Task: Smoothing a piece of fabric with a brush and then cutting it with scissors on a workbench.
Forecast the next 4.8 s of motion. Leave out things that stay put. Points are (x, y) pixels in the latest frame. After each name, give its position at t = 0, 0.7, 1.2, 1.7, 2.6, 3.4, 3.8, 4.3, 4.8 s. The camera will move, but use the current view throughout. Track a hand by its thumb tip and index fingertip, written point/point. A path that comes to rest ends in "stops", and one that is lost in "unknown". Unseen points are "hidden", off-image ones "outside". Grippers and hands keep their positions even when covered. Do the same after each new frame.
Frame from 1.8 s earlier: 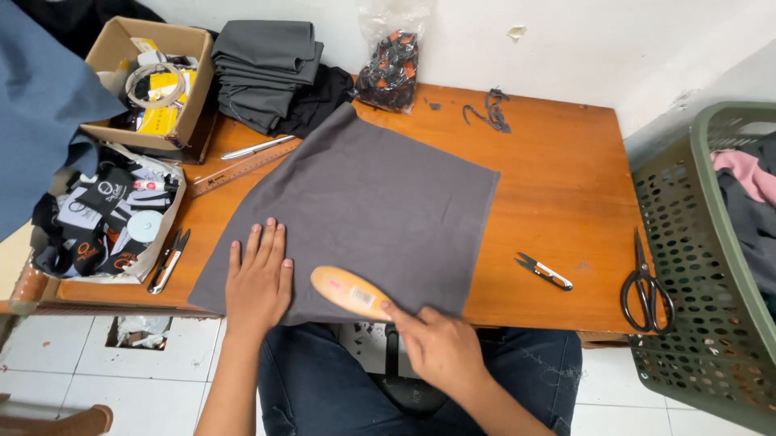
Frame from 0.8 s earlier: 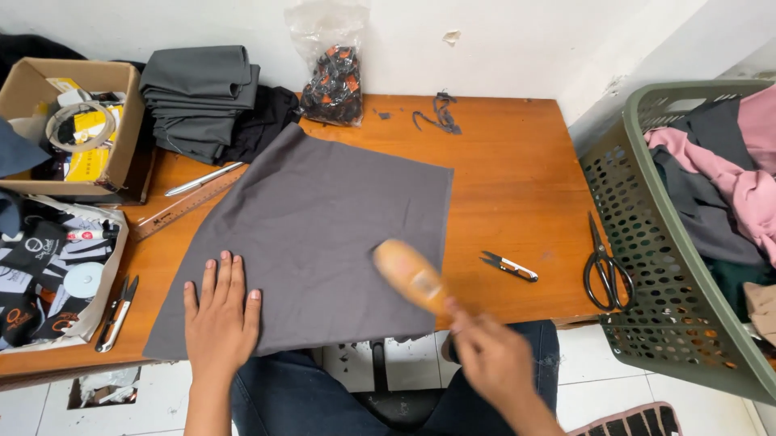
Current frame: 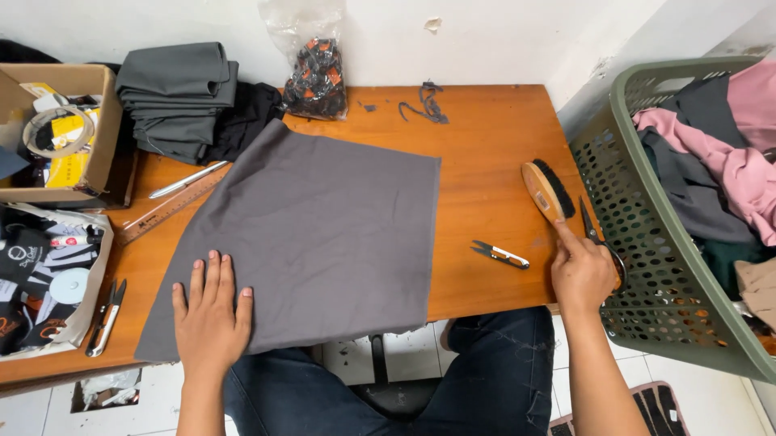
gray fabric piece: (306, 240) (306, 240) (310, 242) (322, 262) (332, 265) (336, 258) (335, 262) (346, 281) (338, 281)
wooden brush with black bristles: (552, 200) (519, 198) (524, 211) stops
silver thread snips with black blades: (501, 254) (501, 254) (492, 261) (494, 361) (452, 397) (462, 410) (454, 405) stops
left hand: (245, 291)/(225, 257) (336, 366)/(341, 362) (391, 351)/(369, 366) (422, 391)/(423, 389) (452, 377)/(440, 389) (448, 370)/(446, 386) (458, 384)/(451, 396) (477, 400)/(474, 417) (473, 399)/(470, 412)
right hand: (571, 242)/(559, 220) (536, 243)/(532, 231) (494, 264)/(498, 246) (504, 347)/(493, 350) (465, 391)/(449, 399) (474, 397)/(458, 407) (467, 391)/(451, 402) stops

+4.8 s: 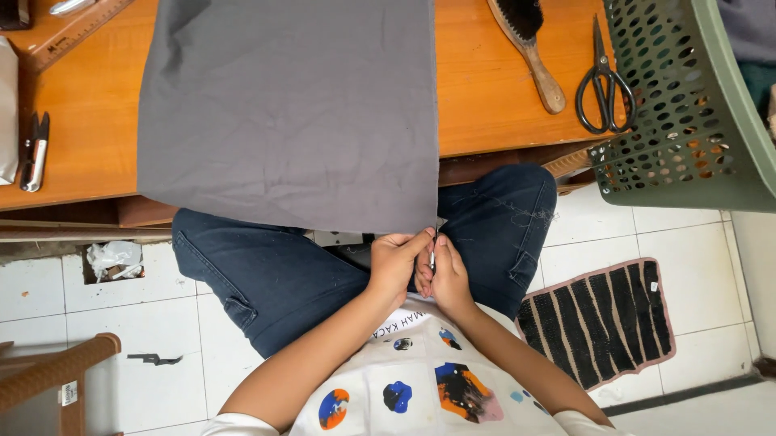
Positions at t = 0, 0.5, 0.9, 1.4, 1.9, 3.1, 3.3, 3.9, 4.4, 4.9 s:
left hand: (442, 233)/(438, 246) (438, 233)/(437, 248) (440, 232)/(438, 248) (439, 232)/(438, 249) (437, 233)/(437, 249) (427, 224)/(426, 242) (428, 225)/(428, 243) (431, 229)/(430, 247) stops

